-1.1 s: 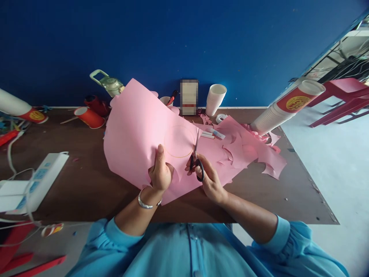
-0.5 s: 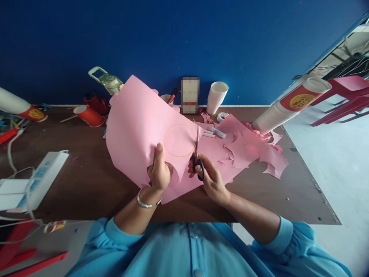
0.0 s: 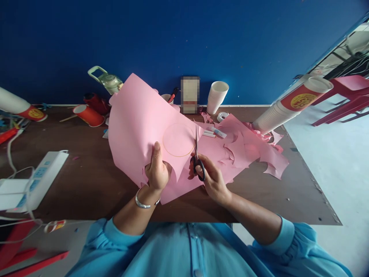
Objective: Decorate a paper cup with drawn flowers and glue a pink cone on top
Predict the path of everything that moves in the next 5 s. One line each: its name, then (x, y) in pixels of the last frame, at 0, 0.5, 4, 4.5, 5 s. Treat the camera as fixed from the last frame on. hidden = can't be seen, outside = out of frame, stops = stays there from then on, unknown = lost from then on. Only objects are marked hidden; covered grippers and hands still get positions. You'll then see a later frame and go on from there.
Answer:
large pink paper sheet with drawn circle: (149, 131) (151, 129) hidden (157, 129) (157, 130)

